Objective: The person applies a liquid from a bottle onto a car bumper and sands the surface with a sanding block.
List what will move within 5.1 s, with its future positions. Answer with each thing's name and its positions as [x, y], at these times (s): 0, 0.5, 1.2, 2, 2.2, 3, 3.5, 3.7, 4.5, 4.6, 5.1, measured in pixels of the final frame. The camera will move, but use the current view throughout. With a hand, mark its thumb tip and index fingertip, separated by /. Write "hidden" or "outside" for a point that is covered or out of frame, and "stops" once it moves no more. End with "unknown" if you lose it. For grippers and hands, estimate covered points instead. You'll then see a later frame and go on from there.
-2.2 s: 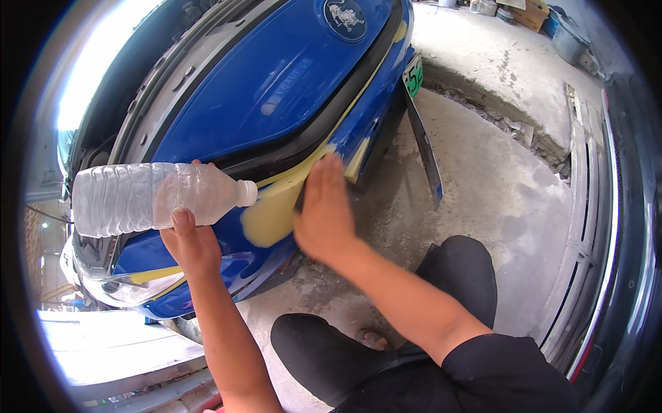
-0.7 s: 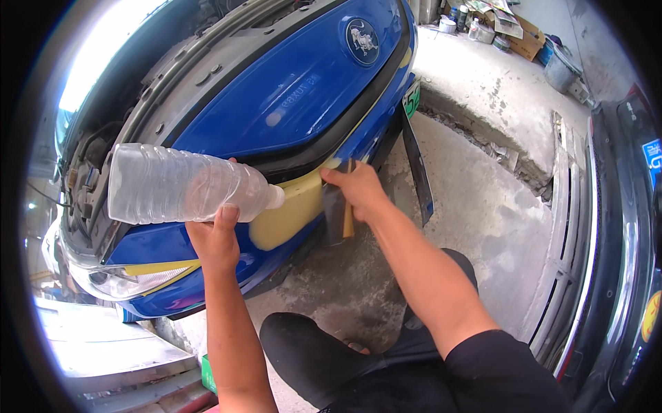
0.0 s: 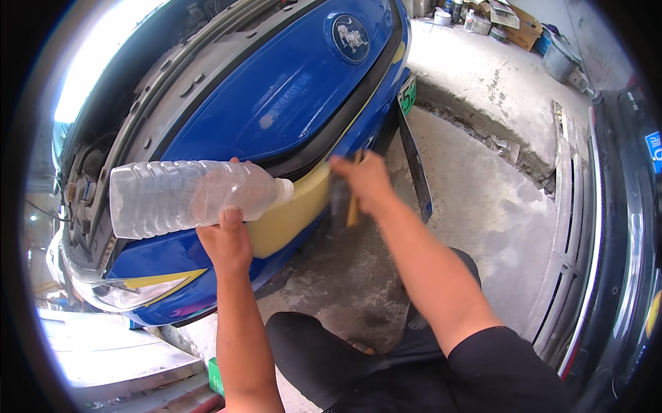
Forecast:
dark folded sandpaper sheet: [344, 194] [325, 212] [351, 182] [351, 178] [336, 200] [331, 205] [318, 216] [322, 215] [330, 205] [308, 224] [340, 198]
right hand: [333, 158]/[339, 157] [314, 175]/[326, 173] [331, 154]/[334, 151] [333, 148]/[336, 146] [321, 167]/[328, 163] [318, 169]/[324, 169] [312, 187]/[318, 181] [316, 178]/[321, 172] [323, 175]/[330, 170] [303, 189]/[311, 182] [332, 167]/[336, 166]

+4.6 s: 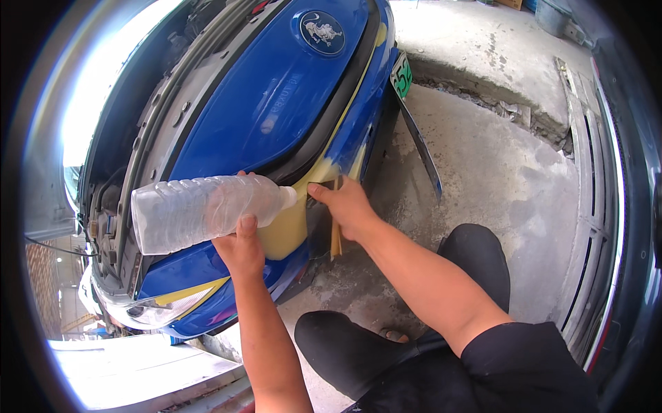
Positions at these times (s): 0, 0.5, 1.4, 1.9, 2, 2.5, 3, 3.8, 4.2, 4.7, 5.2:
clear plastic water bottle: [210, 210] [211, 208] [212, 205] [192, 212] [176, 219] [186, 214] [186, 212] [187, 210] [184, 211] [187, 206] [186, 211]
dark folded sandpaper sheet: [324, 219] [351, 189] [335, 210] [336, 205] [311, 230] [345, 167] [350, 186] [367, 161] [364, 157] [386, 135] [368, 158]
right hand: [313, 185]/[321, 178] [337, 160]/[343, 158] [322, 176]/[329, 173] [320, 174]/[326, 167] [298, 196]/[304, 186] [341, 171]/[348, 160] [312, 220]/[301, 215] [328, 198]/[322, 194] [326, 204]/[320, 199] [346, 177]/[342, 173] [331, 203]/[326, 198]

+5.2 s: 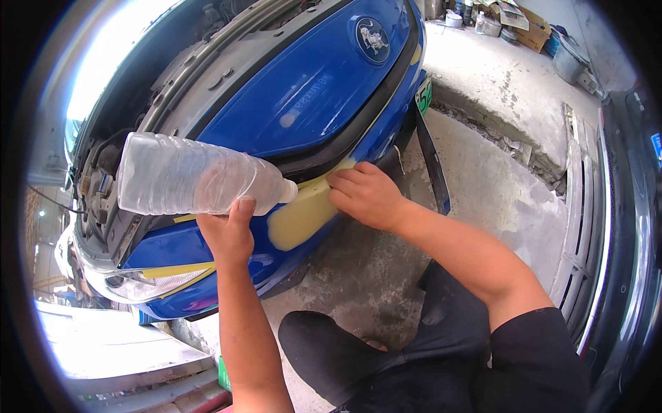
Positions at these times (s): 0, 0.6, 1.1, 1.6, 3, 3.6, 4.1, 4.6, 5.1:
clear plastic water bottle: [204, 179] [204, 178] [204, 179] [203, 181] [205, 178] [203, 180] [203, 176] [203, 174] [182, 185]
dark folded sandpaper sheet: [389, 165] [396, 131] [412, 123] [411, 131] [420, 147] [398, 168] [385, 189] [359, 201] [346, 201]
left hand: [246, 197]/[225, 160] [250, 198]/[225, 162] [251, 199]/[224, 161] [248, 200]/[223, 163] [248, 200]/[224, 161] [245, 198]/[225, 162] [248, 195]/[224, 164] [248, 194]/[227, 164] [223, 201]/[204, 167]
right hand: [345, 202]/[342, 196] [368, 174]/[365, 171] [368, 164]/[365, 162] [368, 159]/[365, 156] [370, 179]/[366, 170] [353, 191]/[352, 181] [339, 211]/[335, 202] [326, 222]/[323, 214] [308, 227]/[299, 216]

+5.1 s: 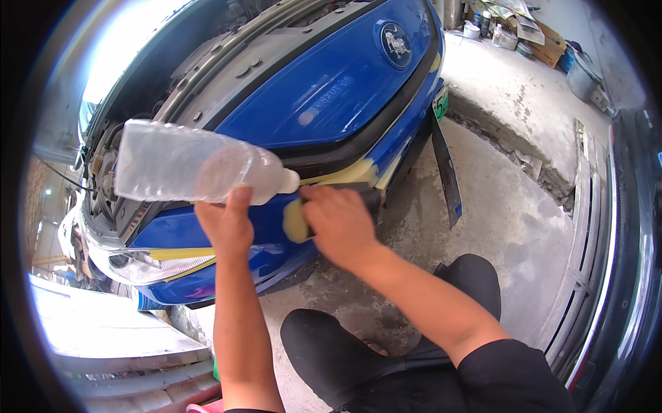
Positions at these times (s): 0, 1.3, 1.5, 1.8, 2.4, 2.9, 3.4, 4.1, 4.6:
clear plastic water bottle: [203, 166] [201, 168] [198, 166] [199, 172] [199, 169] [191, 186] [184, 196] [380, 176] [422, 162]
dark folded sandpaper sheet: [362, 198] [350, 200] [377, 194] [384, 183] [331, 215] [399, 193] [375, 194] [389, 202] [404, 212]
left hand: [244, 185]/[225, 153] [242, 187]/[226, 160] [241, 186]/[223, 158] [238, 188]/[224, 161] [232, 189]/[216, 159] [226, 206]/[207, 169] [214, 213]/[196, 171] [353, 216]/[335, 158] [305, 243]/[315, 203]
right hand: [322, 221]/[315, 208] [307, 228]/[302, 220] [327, 221]/[325, 212] [349, 213]/[344, 205] [286, 242]/[283, 217] [359, 206]/[360, 176] [338, 221]/[336, 189] [384, 232]/[390, 159] [402, 193]/[408, 149]

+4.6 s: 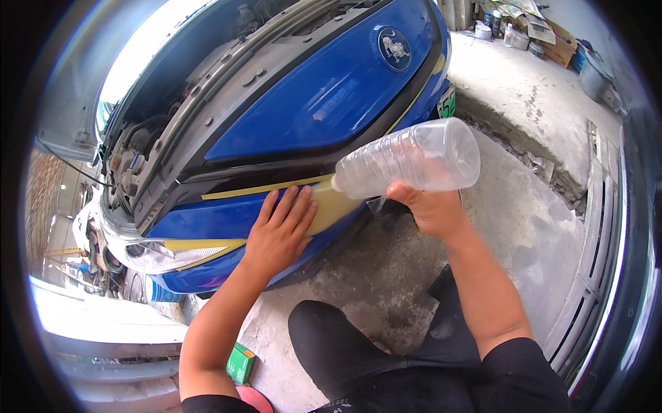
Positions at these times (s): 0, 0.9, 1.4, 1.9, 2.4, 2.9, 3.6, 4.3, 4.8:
clear plastic water bottle: [409, 162] [440, 179] [444, 179] [443, 184] [456, 182] [451, 179] [467, 167] [492, 160] [502, 159]
dark folded sandpaper sheet: [391, 210] [422, 216] [428, 214] [430, 216] [440, 215] [438, 214] [451, 201] [464, 188] [479, 183]
left hand: [308, 239]/[316, 202] [343, 223]/[353, 187] [351, 219]/[361, 183] [313, 240]/[324, 203] [384, 187]/[388, 162] [325, 229]/[337, 193] [399, 179]/[398, 150] [406, 172]/[406, 136] [391, 197]/[397, 156]
right hand: [387, 191]/[396, 150] [440, 200]/[437, 165] [447, 199]/[442, 164] [444, 207]/[437, 165] [458, 205]/[454, 165] [454, 206]/[444, 163] [481, 183]/[468, 151] [498, 174]/[493, 148] [500, 170]/[496, 152]

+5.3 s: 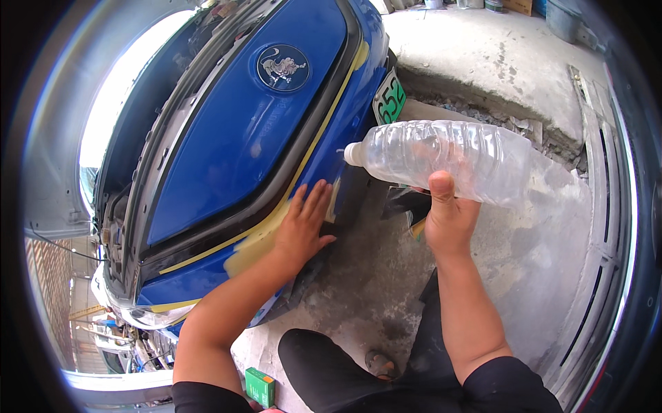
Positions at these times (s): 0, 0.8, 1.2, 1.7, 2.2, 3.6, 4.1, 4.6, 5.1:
clear plastic water bottle: [441, 158] [408, 182] [390, 192] [376, 206] [364, 216] [258, 310] [221, 348] [166, 326] [145, 315]
dark folded sandpaper sheet: [410, 206] [378, 232] [372, 240] [368, 253] [361, 261] hidden [262, 321] [237, 304] [210, 296]
left hand: [332, 237]/[328, 191] [328, 266]/[322, 229] [349, 250]/[335, 218] [369, 239]/[345, 223] [322, 260]/[324, 234] [277, 329]/[257, 319] [248, 352]/[227, 332] [189, 333]/[175, 312] [165, 333]/[154, 312]
right hand: [438, 177]/[433, 152] [383, 219]/[396, 169] [373, 228]/[383, 175] [367, 237]/[379, 182] [363, 249]/[367, 183] [262, 350]/[251, 276] [271, 336]/[246, 306] [238, 305]/[230, 297] [212, 294]/[201, 292]

